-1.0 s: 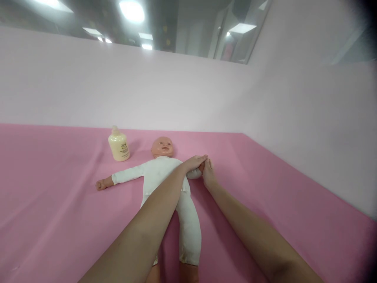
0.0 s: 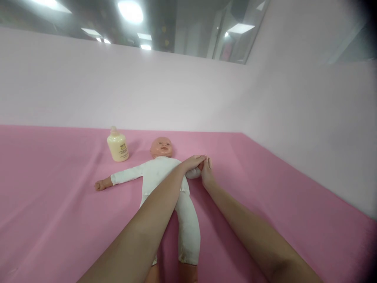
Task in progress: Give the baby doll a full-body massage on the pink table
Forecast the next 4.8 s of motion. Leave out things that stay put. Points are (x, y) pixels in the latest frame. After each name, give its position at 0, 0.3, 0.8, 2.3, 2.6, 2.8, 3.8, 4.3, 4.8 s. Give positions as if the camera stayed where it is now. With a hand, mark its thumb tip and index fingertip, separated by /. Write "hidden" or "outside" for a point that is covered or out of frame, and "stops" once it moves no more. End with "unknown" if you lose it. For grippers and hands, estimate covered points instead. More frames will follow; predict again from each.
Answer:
right hand: (205, 156)/(200, 158) (204, 156)/(201, 155) (204, 156)/(201, 159) (201, 158)/(202, 153) (200, 158)/(201, 153) (201, 158)/(203, 153) (206, 156)/(205, 153) (206, 157)/(206, 150) unknown

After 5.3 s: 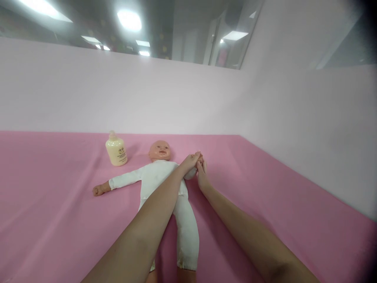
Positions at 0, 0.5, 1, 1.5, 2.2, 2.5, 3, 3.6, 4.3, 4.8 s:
left hand: (202, 149)/(200, 162) (205, 151)/(203, 163) (202, 150)/(203, 164) (203, 151)/(203, 164) (210, 156)/(204, 165) (211, 162)/(204, 165) (205, 153)/(204, 165) (205, 153)/(203, 164) (209, 159)/(203, 165) (210, 160)/(205, 164)

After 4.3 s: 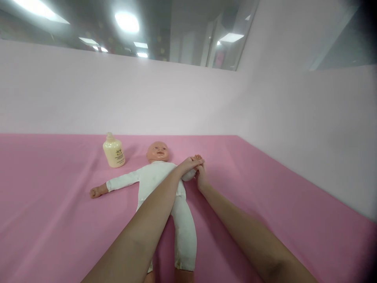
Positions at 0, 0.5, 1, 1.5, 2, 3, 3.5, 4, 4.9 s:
left hand: (207, 160)/(201, 165) (208, 160)/(203, 164) (208, 159)/(202, 164) (208, 159)/(201, 166) (205, 157)/(202, 166) (207, 158)/(202, 165) (203, 153)/(203, 164) (200, 152)/(201, 164) (202, 155)/(202, 163)

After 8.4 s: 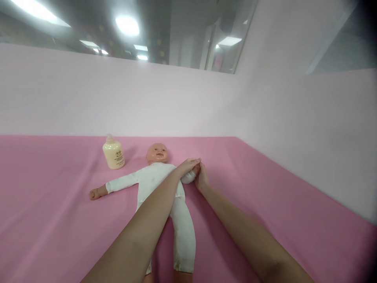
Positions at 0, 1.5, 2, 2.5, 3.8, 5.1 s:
left hand: (202, 157)/(200, 165) (205, 162)/(202, 169) (201, 159)/(197, 166) (194, 152)/(196, 160) (204, 164)/(203, 167) (200, 165)/(200, 164)

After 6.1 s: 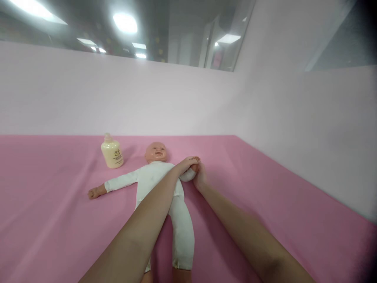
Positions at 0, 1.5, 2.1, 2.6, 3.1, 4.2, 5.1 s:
left hand: (199, 163)/(198, 162) (201, 157)/(200, 164) (193, 154)/(197, 161) (189, 154)/(195, 157) (189, 152)/(193, 156) (99, 174)/(99, 175) (98, 173)/(103, 169)

